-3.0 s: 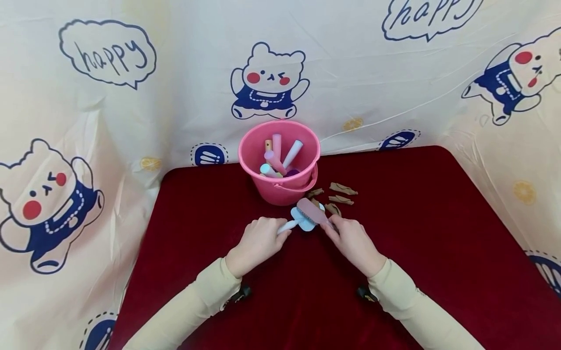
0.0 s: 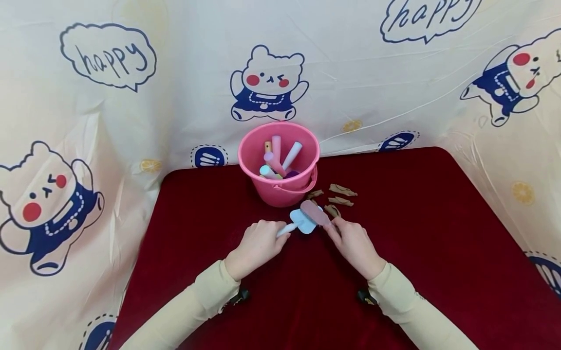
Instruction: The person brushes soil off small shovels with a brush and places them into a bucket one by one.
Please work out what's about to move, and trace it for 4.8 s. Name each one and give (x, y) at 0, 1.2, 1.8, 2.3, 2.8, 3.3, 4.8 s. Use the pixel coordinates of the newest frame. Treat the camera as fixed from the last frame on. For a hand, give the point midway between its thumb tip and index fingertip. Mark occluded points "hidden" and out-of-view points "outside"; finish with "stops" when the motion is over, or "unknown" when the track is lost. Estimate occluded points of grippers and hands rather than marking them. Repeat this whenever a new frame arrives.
pink hand brush: (317, 215) (313, 219) (316, 219) (321, 214) (322, 216) (323, 217) (328, 208)
right hand: (320, 230) (320, 236) (321, 235) (326, 234) (327, 233) (326, 234) (331, 226)

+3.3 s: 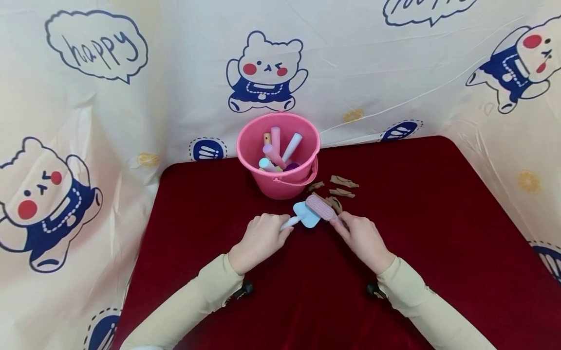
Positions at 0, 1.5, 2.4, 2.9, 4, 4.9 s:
light blue toy shovel: (302, 216) (302, 216) (304, 212) (306, 208) (308, 208) (308, 203)
pink hand brush: (323, 209) (329, 201) (335, 201) (326, 217) (329, 216) (333, 207)

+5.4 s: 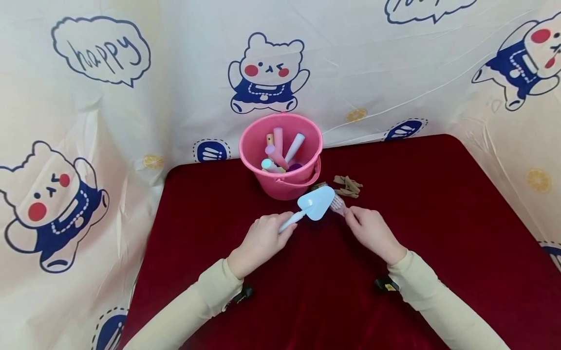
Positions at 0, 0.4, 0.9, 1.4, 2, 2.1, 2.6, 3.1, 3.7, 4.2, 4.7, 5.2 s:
light blue toy shovel: (310, 207) (313, 206) (309, 205) (264, 150) (250, 141) (248, 140) (249, 153) (250, 143) (266, 150) stops
pink hand brush: (338, 205) (335, 214) (345, 199) (341, 206) (341, 211) (341, 212) (338, 215) (340, 216) (338, 217) (339, 215) (356, 208) (385, 213)
left hand: (288, 224) (289, 225) (281, 222) (233, 177) (217, 155) (218, 154) (227, 138) (242, 132) (244, 143) (238, 157) (243, 189) (247, 200)
right hand: (340, 219) (339, 225) (351, 218) (345, 223) (344, 226) (345, 227) (343, 229) (346, 229) (343, 231) (342, 233) (361, 233) (386, 234)

